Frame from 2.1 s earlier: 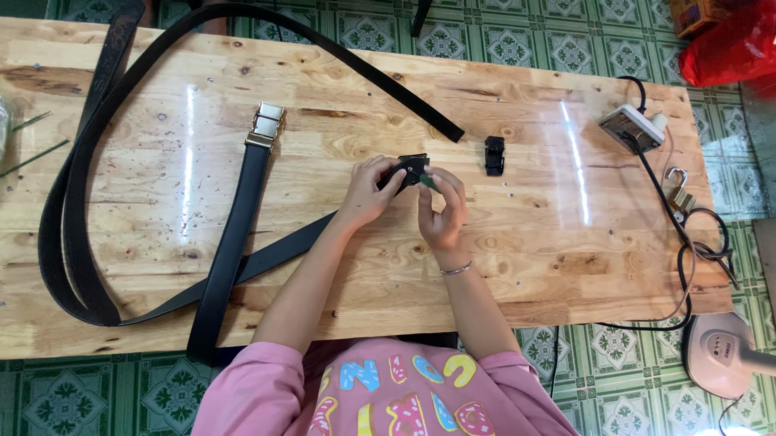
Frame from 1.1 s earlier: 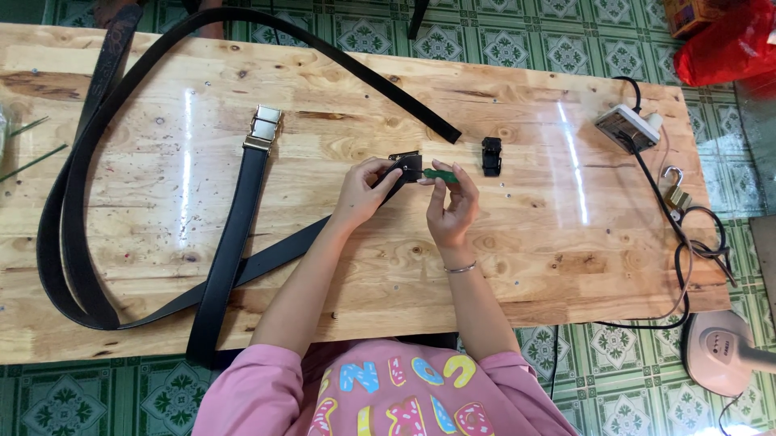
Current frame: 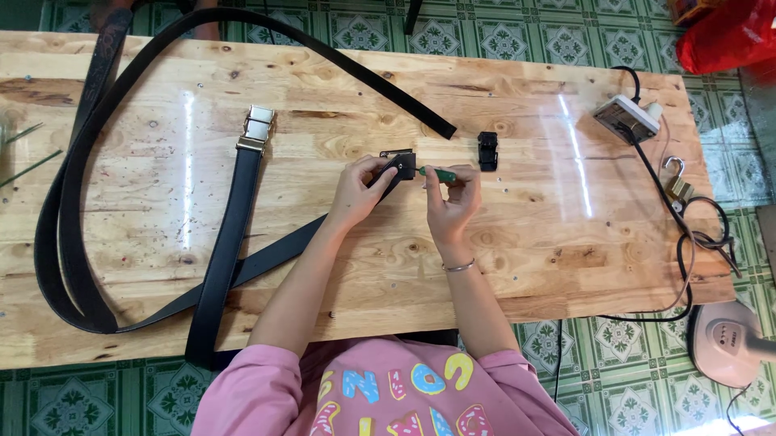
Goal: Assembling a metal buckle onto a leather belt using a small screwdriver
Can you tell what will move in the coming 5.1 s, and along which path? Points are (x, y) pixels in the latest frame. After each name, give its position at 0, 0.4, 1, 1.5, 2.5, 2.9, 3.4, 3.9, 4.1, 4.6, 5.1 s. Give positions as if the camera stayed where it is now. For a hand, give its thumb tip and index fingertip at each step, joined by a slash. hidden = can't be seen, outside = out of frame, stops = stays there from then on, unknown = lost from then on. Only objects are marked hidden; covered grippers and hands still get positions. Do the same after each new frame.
green-handled screwdriver: (436, 174) (443, 173) (457, 175) (426, 188) (459, 163) (458, 164) (450, 173) (458, 162) stops
left hand: (394, 169)/(396, 166) (393, 169)/(396, 164) (387, 160)/(391, 156) (388, 162)/(393, 157) (406, 177)/(404, 170) (406, 178)/(407, 173) (405, 178)/(406, 173) (405, 180)/(407, 173) (404, 179)/(406, 173) (409, 176)/(408, 172) (410, 178)/(408, 175)
right hand: (431, 167)/(445, 175) (435, 165)/(447, 179) (468, 151)/(462, 152) (419, 166)/(411, 166) (448, 149)/(448, 146) (445, 154)/(448, 145) (445, 156)/(442, 145) (442, 155)/(443, 145) stops

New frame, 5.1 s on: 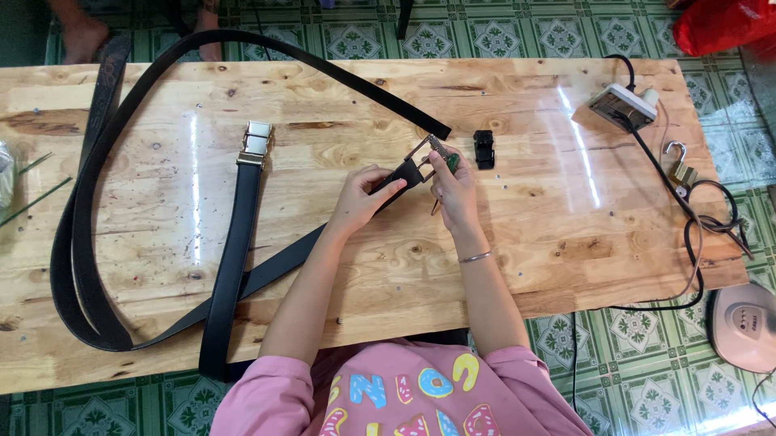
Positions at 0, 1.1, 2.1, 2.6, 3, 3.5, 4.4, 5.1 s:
black ratchet buckle: (484, 149) (484, 149) (484, 149) (484, 149) (484, 149) (485, 149) (464, 141) (404, 165)
left hand: (406, 182)/(404, 179) (410, 183)/(398, 171) (406, 186)/(404, 176) (401, 188)/(402, 178) (402, 188)/(401, 176) (403, 184)/(400, 178) (390, 171)/(386, 150) (379, 160)/(386, 151)
right hand: (435, 153)/(435, 149) (436, 155)/(438, 150) (430, 160)/(441, 152) (430, 159)/(441, 153) (452, 171)/(460, 145) (479, 156)/(490, 143) (456, 154)/(473, 137) (399, 173)/(411, 152)

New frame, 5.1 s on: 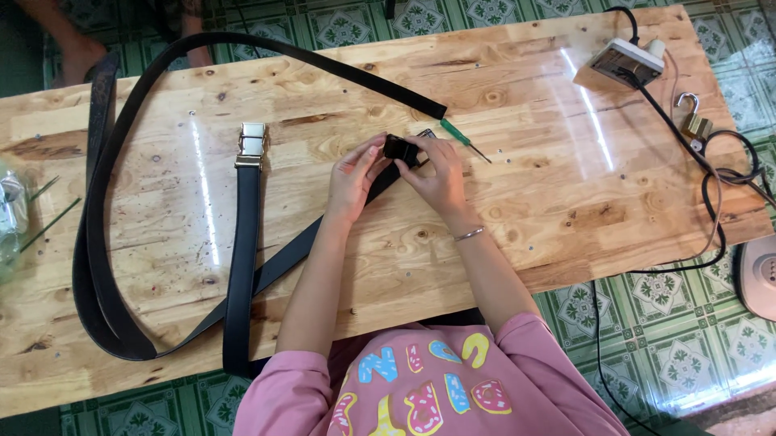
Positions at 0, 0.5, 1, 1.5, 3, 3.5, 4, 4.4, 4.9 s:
black ratchet buckle: (401, 150) (399, 153) (396, 153) (393, 145) (511, 123) (499, 124) stops
left hand: (376, 148)/(382, 138) (394, 164)/(378, 133) (402, 165)/(383, 131) (372, 145)/(376, 131) (370, 149)/(380, 138) (370, 150)/(381, 139) (392, 161)/(379, 146) (402, 175)/(387, 158) (400, 172)/(398, 161)
right hand: (397, 159)/(406, 137) (396, 160)/(401, 139) (393, 165)/(397, 140) (396, 155)/(403, 132) (500, 128)/(519, 118) (490, 136)/(510, 119) (504, 113)/(505, 125) (450, 141)/(451, 119) (460, 143)/(463, 121)

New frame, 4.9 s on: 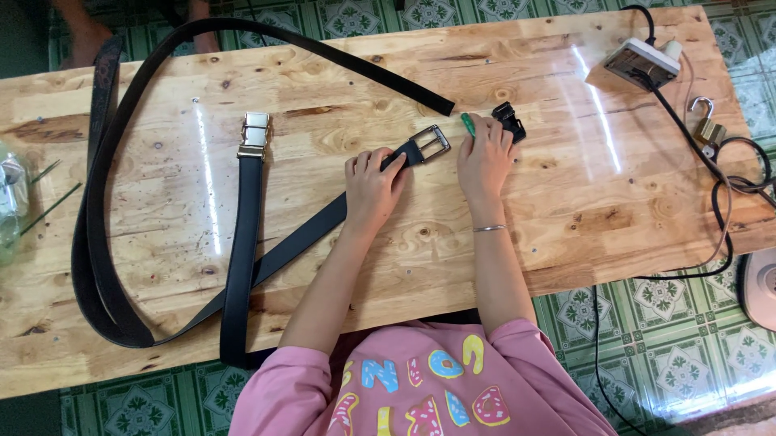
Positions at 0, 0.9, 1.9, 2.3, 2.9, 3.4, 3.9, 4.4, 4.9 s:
green-handled screwdriver: (469, 126) (466, 152) stops
black ratchet buckle: (509, 122) (509, 122) (509, 122) (507, 120) (415, 148) (407, 147) (412, 148) (417, 145) (428, 141)
plain black leather belt strap: (194, 27) (159, 47) (177, 43) (178, 39) (184, 44) stops
left hand: (405, 169)/(404, 158) (377, 156)/(374, 136) (391, 162)/(399, 140) (381, 158)/(381, 149) (371, 148)/(378, 146) (384, 148)/(389, 143) (383, 150)/(389, 144) (388, 151)/(391, 146) (402, 158)/(403, 145)
right hand: (467, 141)/(472, 119) (422, 118)/(438, 86) (426, 149)/(426, 132) (489, 122)/(511, 107) (426, 159)/(422, 131) (410, 162)/(413, 131) (411, 163)/(412, 133) (410, 161)/(412, 131) (418, 152)/(419, 128)

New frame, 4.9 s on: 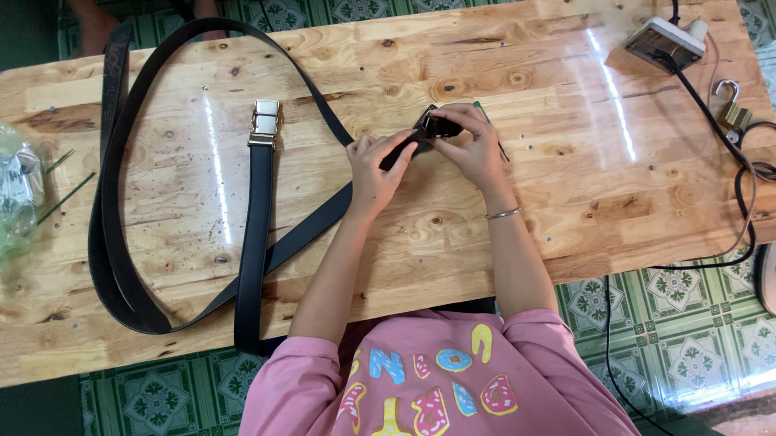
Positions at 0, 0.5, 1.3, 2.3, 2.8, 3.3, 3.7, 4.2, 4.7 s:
black ratchet buckle: (440, 126) (440, 127) (437, 129) (425, 132) (423, 133) (423, 134) (421, 135) (423, 133) (430, 141)
left hand: (414, 143)/(415, 131) (412, 146)/(418, 138) (407, 145)/(418, 138) (408, 143)/(407, 136) (404, 138)/(397, 135) (407, 139)/(398, 137) (402, 145)/(398, 141) stops
right hand: (430, 138)/(431, 112) (432, 129)/(437, 113) (424, 128)/(434, 116) (423, 129)/(423, 122) (419, 132)/(419, 121) (419, 134)/(417, 121) (423, 132)/(420, 117) (426, 134)/(420, 124) (419, 148)/(418, 133)

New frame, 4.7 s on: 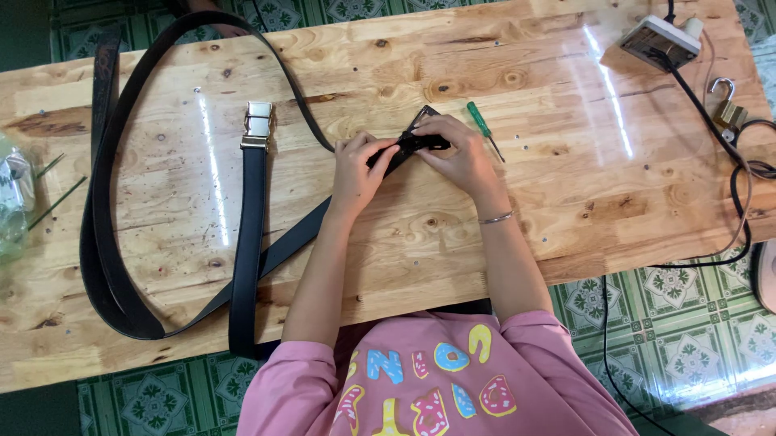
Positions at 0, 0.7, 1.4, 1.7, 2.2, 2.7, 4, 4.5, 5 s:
plain black leather belt strap: (186, 22) (193, 23) (191, 15) (192, 14) (194, 14) (197, 14) (192, 7) stops
left hand: (397, 143)/(398, 143) (397, 146)/(394, 145) (384, 141)/(387, 127) (384, 143)/(387, 128) (386, 144)/(388, 128) (388, 145)/(392, 129) (403, 143)/(403, 124) stops
right hand: (414, 149)/(412, 133) (413, 157)/(413, 137) (415, 150)/(419, 125) (414, 149)/(418, 126) (412, 150)/(417, 126) (409, 150)/(414, 126) (396, 147)/(406, 128) stops

